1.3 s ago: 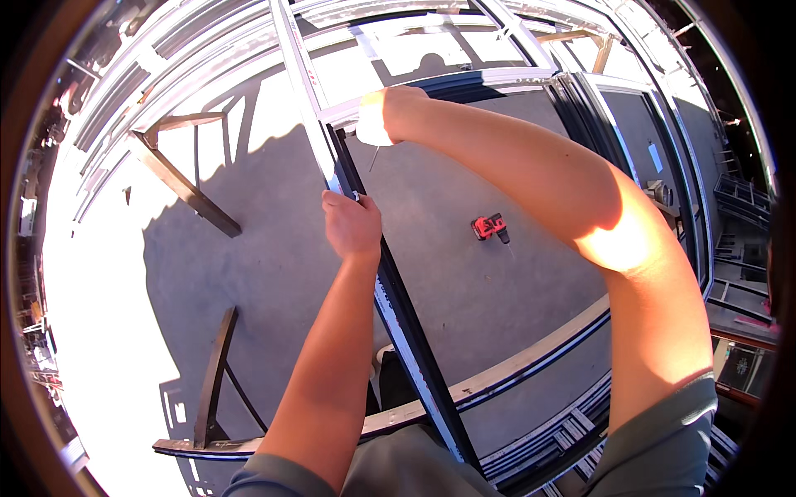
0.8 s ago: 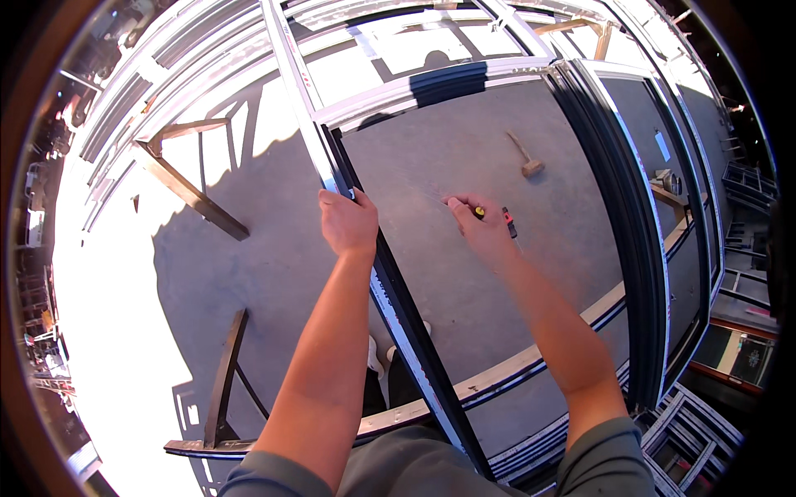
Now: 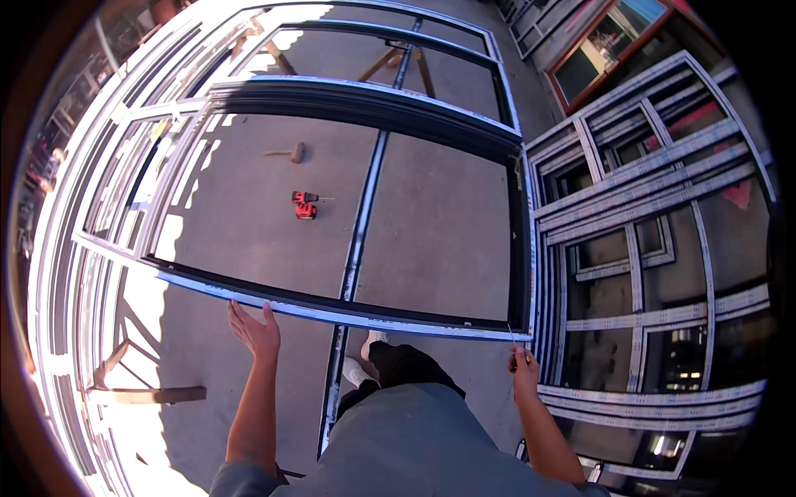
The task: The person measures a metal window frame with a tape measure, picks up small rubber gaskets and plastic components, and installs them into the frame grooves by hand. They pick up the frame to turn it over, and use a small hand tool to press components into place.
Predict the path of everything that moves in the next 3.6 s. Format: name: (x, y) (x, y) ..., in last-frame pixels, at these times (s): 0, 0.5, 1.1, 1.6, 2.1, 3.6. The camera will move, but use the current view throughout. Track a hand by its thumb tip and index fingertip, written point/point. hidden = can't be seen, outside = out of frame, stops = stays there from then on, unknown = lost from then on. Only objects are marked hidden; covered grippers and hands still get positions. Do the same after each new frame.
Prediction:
small screwdriver with yellow and black handle: (521, 349) (519, 423) (574, 412) (604, 336) (617, 241) (551, 60)
left hand: (266, 306)/(233, 300) (396, 344)/(388, 317) (514, 320)/(500, 298) (522, 317)/(506, 297) (612, 228)/(608, 220) (552, 62)/(554, 66)
right hand: (519, 348)/(510, 352) (516, 420)/(515, 417) (571, 410)/(568, 407) (609, 333)/(602, 335) (617, 234)/(608, 241) (564, 98)/(561, 102)

